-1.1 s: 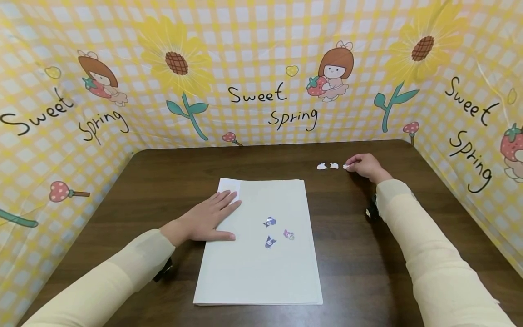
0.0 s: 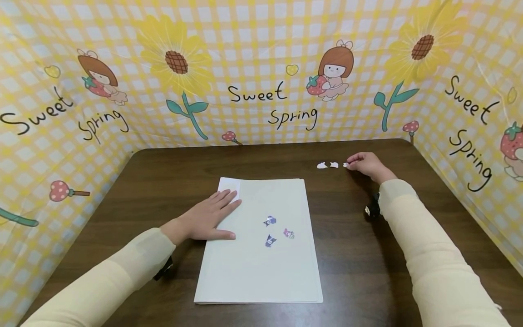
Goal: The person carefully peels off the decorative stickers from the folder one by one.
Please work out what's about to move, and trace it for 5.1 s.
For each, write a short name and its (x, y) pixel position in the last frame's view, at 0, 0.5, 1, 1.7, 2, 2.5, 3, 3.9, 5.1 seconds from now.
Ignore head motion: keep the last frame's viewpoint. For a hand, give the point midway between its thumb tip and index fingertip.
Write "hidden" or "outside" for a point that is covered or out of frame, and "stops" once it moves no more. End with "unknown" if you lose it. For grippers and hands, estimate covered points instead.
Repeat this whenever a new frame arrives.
right hand: (337, 165) (328, 169) (308, 187) (284, 213) (280, 222) (277, 231) stops

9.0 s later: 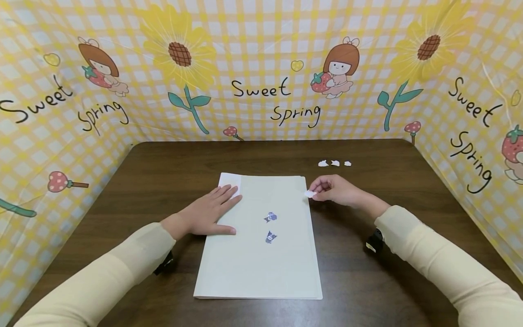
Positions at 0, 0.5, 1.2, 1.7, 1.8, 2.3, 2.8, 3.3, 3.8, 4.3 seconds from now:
pink cartoon sticker with white back: (310, 194) (335, 174) (361, 161) stops
right hand: (302, 195) (327, 174) (350, 161) (351, 163) (351, 164) (351, 165) (350, 165) (351, 164) (348, 163) (323, 170)

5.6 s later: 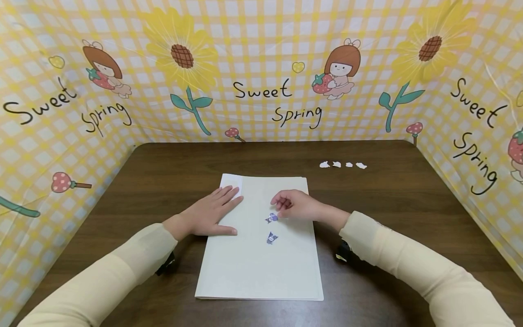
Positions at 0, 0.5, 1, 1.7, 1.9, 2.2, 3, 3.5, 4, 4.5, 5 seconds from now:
purple cartoon sticker with white back: (272, 218) (272, 218) (272, 218) (272, 217) (272, 218) (272, 218) (272, 218) (272, 217) (272, 219) (276, 217) (284, 208)
right hand: (266, 210) (264, 216) (263, 217) (264, 217) (264, 217) (264, 217) (264, 218) (263, 217) (266, 217) (272, 214) (279, 207)

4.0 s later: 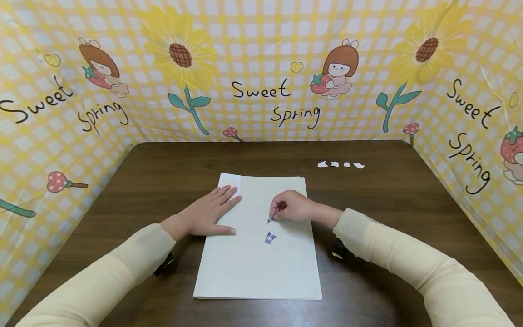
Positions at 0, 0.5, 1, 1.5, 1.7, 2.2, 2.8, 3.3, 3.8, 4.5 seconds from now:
purple cartoon sticker with white back: (270, 219) (275, 217) (282, 208) (293, 194) (300, 186) (322, 173) (353, 160) (370, 157) (374, 161) (372, 165)
right hand: (264, 216) (271, 214) (277, 206) (288, 195) (294, 189) (316, 174) (345, 162) (361, 158) (363, 162) (364, 166)

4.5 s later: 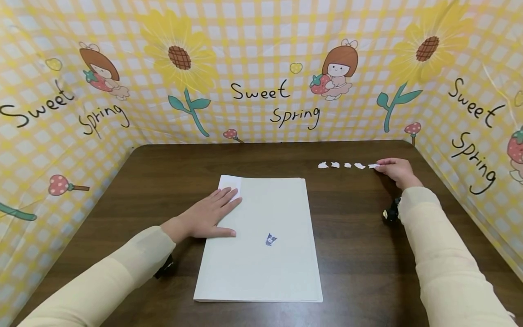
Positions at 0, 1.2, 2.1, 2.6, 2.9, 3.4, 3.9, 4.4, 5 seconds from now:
right hand: (365, 166) (364, 168) (365, 167) (366, 167) (360, 165) (339, 168) (313, 175) (294, 185) (274, 209)

